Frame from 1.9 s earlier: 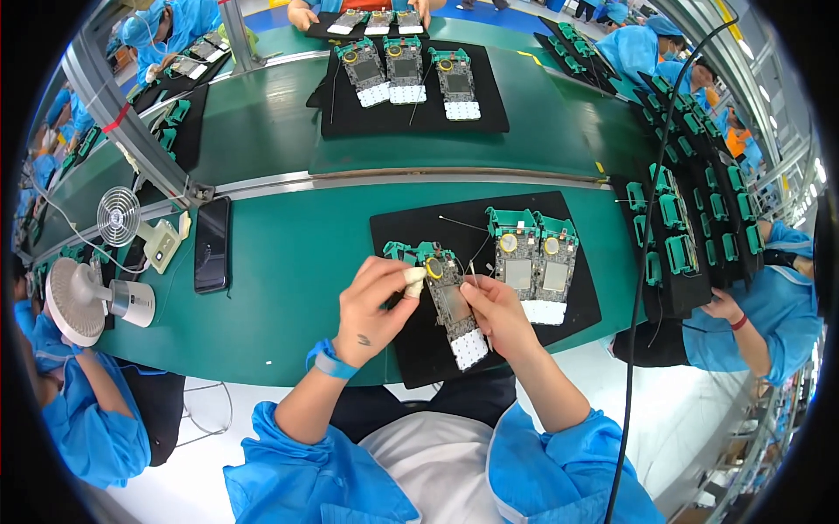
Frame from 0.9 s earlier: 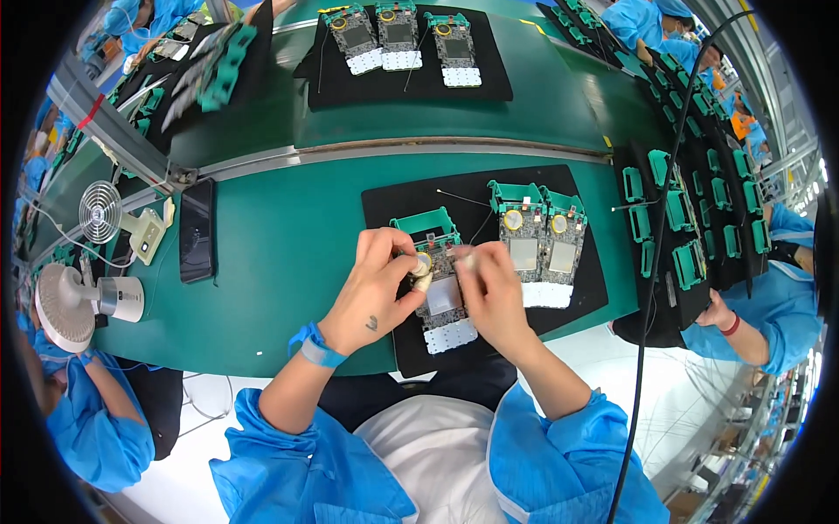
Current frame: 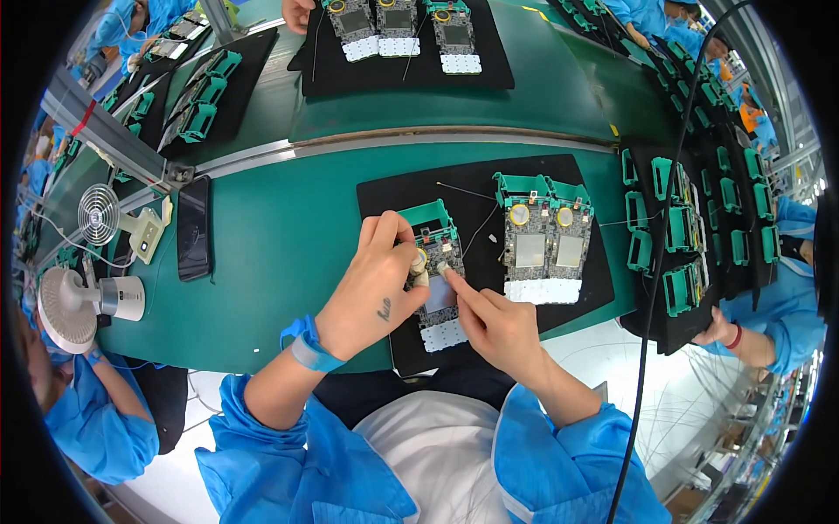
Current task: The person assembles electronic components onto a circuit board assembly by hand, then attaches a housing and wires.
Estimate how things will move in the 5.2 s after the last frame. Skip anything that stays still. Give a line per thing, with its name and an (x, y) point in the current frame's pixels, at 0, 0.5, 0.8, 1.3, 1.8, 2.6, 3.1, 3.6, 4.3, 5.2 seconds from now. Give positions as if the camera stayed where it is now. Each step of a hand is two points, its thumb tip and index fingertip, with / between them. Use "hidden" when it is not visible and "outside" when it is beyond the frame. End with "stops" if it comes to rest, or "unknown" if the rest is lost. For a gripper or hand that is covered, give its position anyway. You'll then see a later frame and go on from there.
circuit board with green housing: (435, 278) (432, 276) (419, 262) (383, 244) stops
circuit board with green housing: (527, 237) (527, 237) (512, 240) (514, 257) (493, 270) (495, 271) (497, 271) (496, 265) (478, 232) (478, 232)
circuit board with green housing: (569, 242) (569, 242) (569, 242) (569, 242) (569, 242) (569, 242) (569, 242) (569, 242) (561, 262) (538, 271)
metal tweezers with wrapped end: (455, 280) (461, 278) (513, 254) (517, 230) (521, 246) (521, 260) (499, 274) (502, 282) (567, 242) (559, 260)
left hand: (413, 289)/(410, 267) (419, 290)/(416, 262) (443, 309)/(454, 266) (476, 255)/(482, 226) (451, 274)/(454, 254) (457, 286)/(459, 261) (460, 284)/(456, 266) (464, 285)/(461, 262) (538, 250)/(560, 228) (520, 271)/(531, 254)
right hand: (464, 303)/(448, 270) (473, 292)/(473, 269) (510, 256)/(531, 244) (515, 235)/(501, 256) (508, 253)/(501, 259) (502, 268)/(507, 243) (506, 295)/(495, 262) (509, 299)/(490, 267) (571, 250)/(557, 268) (554, 269)/(555, 257)

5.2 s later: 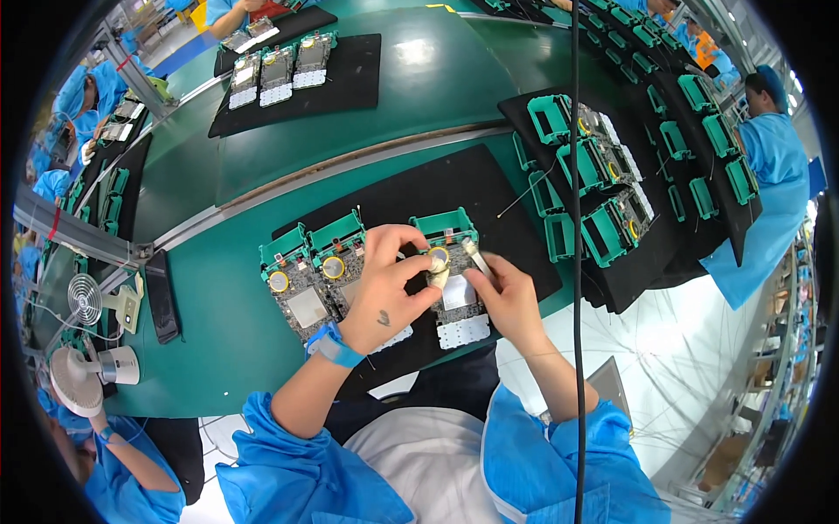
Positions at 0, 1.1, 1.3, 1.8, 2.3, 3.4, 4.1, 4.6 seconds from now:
circuit board with green housing: (295, 287) (295, 287) (295, 287) (295, 287) (295, 287) (222, 104) (218, 117) (218, 117)
circuit board with green housing: (343, 266) (343, 266) (343, 266) (343, 266) (343, 266) (256, 81) (248, 88) (248, 88)
circuit board with green housing: (452, 278) (453, 279) (452, 279) (450, 278) (448, 279) (309, 71) stops
black foam mat: (418, 262) (418, 262) (418, 262) (418, 262) (418, 262) (299, 92) (288, 83) (288, 83)
black foam mat: (593, 190) (593, 190) (593, 190) (593, 190) (593, 190) (593, 190) (594, 191) (429, 262)
circuit board with green housing: (616, 224) (616, 224) (616, 224) (616, 224) (616, 224) (616, 224) (618, 224) (385, 256)
circuit board with green housing: (595, 164) (595, 164) (595, 164) (595, 164) (595, 164) (595, 164) (593, 169) (441, 220)
circuit board with green housing: (568, 119) (568, 119) (568, 119) (568, 119) (568, 119) (568, 119) (566, 126) (479, 179)
metal tweezers with wrapped end: (478, 261) (478, 272) (474, 282) (476, 289) (497, 257) (386, 61) (666, 259) (368, 438)
left hand: (430, 283)/(432, 265) (431, 292)/(428, 273) (431, 293)/(426, 274) (436, 291)/(429, 273) (400, 293)/(377, 267) (237, 109)/(230, 118) (532, 208)/(523, 203) (340, 278)/(340, 238)
right hand: (473, 271)/(475, 258) (491, 290)/(475, 266) (491, 299)/(469, 275) (487, 308)/(458, 279) (501, 265)/(510, 238) (384, 76)/(398, 76) (649, 253)/(646, 279) (383, 445)/(378, 440)

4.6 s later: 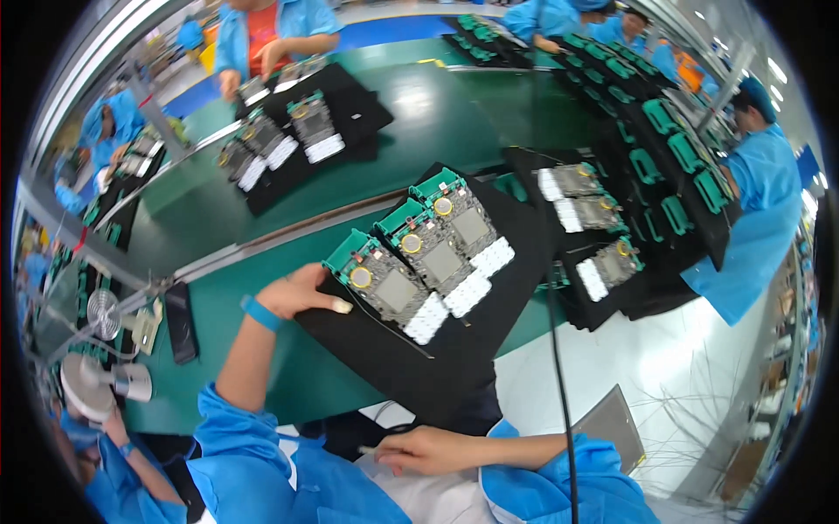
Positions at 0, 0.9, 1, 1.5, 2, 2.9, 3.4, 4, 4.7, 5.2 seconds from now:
black foam mat: (426, 295) (373, 313) stops
circuit board with green housing: (388, 287) (305, 335) (302, 336) (308, 345) (305, 347) (315, 345) (318, 345) (319, 343) (322, 346) (325, 344)
circuit board with green housing: (434, 257) (372, 273) stops
circuit board with green housing: (465, 221) (405, 240) stops
metal tweezers with wrapped end: (374, 452) (348, 299) (343, 311) (374, 313) (343, 341) (359, 350) (364, 328) (354, 349) (353, 327) (341, 335)
left hand: (349, 309)/(349, 276) (313, 342)/(306, 321) (316, 342)/(301, 321) (314, 361)/(302, 348) (319, 362)/(311, 344) (326, 364)/(317, 351) (323, 362)/(314, 346) (327, 363)/(317, 348) (321, 358)/(311, 344) (324, 359)/(312, 342)
right hand: (387, 457)/(383, 455) (345, 310)/(343, 322) (345, 317)/(343, 334) (356, 329)/(354, 324) (342, 345)/(339, 336) (378, 365)/(340, 347) (384, 347)/(352, 326) (371, 363)/(341, 345) (361, 344)/(357, 327) (338, 343)/(335, 329)

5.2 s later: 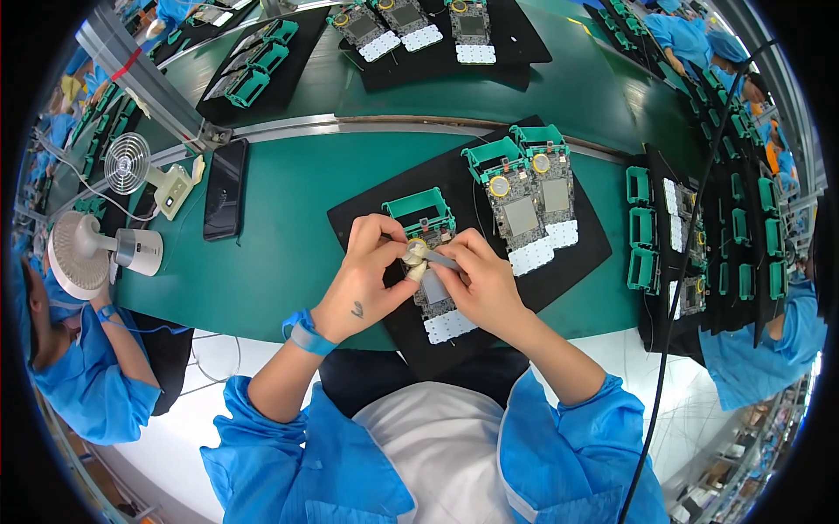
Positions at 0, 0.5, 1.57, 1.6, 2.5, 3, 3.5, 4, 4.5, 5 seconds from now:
circuit board with green housing: (434, 267) (437, 266) (433, 265) (434, 264) (427, 250) (371, 231) stops
circuit board with green housing: (514, 206) (514, 206) (514, 206) (514, 206) (506, 199) (475, 222) (506, 248) (488, 260) (495, 262) (473, 260)
metal tweezers with wrapped end: (442, 259) (461, 257) (455, 275) (455, 273) (511, 229) (492, 211) (506, 231) (517, 248) (499, 256) (496, 244)
left hand: (411, 281)/(406, 257) (415, 282)/(414, 258) (413, 279)/(406, 259) (414, 278)/(407, 259) (469, 334)/(478, 286) (430, 253)/(433, 231) (474, 245)/(486, 222) (455, 264)/(464, 247) (459, 265)/(465, 246) (444, 275)/(451, 248)
right hand: (435, 267)/(438, 251) (476, 282)/(456, 253) (474, 294)/(440, 263) (474, 295)/(439, 264) (507, 236)/(525, 215) (489, 217)/(498, 213) (516, 239)/(498, 259) (494, 264)/(504, 242) (496, 262)/(496, 249) (481, 255)/(487, 235)

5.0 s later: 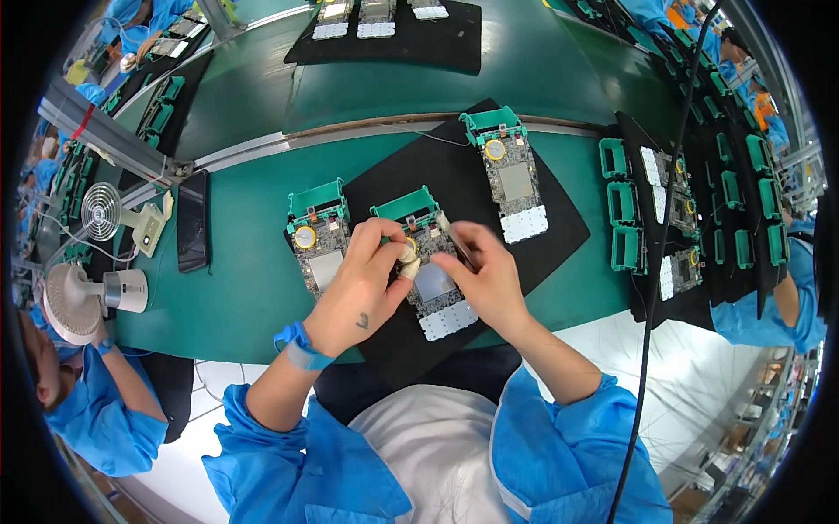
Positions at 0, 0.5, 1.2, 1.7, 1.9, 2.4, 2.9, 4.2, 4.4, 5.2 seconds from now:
circuit board with green housing: (427, 265) (429, 265) (430, 265) (424, 264) (423, 261) (421, 255) (418, 244) stops
metal tweezers with wrapped end: (458, 241) (462, 238) (455, 260) (437, 272) (441, 272) (445, 268) (446, 248) (433, 247) (442, 241) (433, 248)
left hand: (405, 281)/(406, 254) (405, 282)/(402, 259) (407, 280)/(399, 259) (410, 279)/(400, 260) (411, 277)/(401, 258) (402, 266)/(393, 247) (400, 255)/(392, 236) stops
right hand: (442, 255)/(447, 233) (453, 258)/(448, 237) (469, 282)/(451, 251) (452, 295)/(430, 262) (456, 294)/(431, 263) (448, 275)/(447, 244) (444, 259)/(438, 224) (452, 269)/(428, 237) (456, 266)/(433, 234) (448, 275)/(422, 240)

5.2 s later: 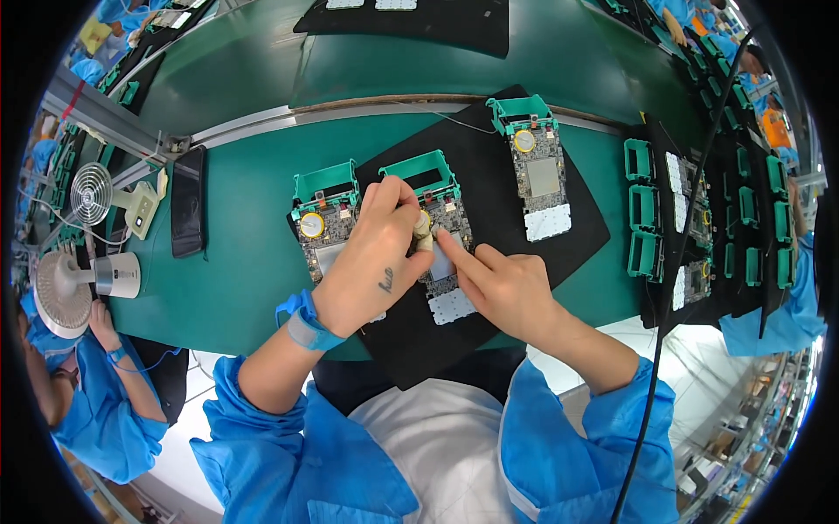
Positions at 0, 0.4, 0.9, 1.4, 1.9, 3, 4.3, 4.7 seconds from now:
metal tweezers with wrapped end: (451, 242) (470, 240) (462, 240) (450, 242) (462, 245) (448, 224) (449, 244) (456, 245)
right hand: (464, 271)/(441, 233) (476, 260)/(457, 224) (478, 264)/(457, 229) (466, 270)/(443, 233) (464, 263)/(456, 224) (440, 236)/(442, 217) (467, 264)/(441, 233) (468, 268)/(442, 235)

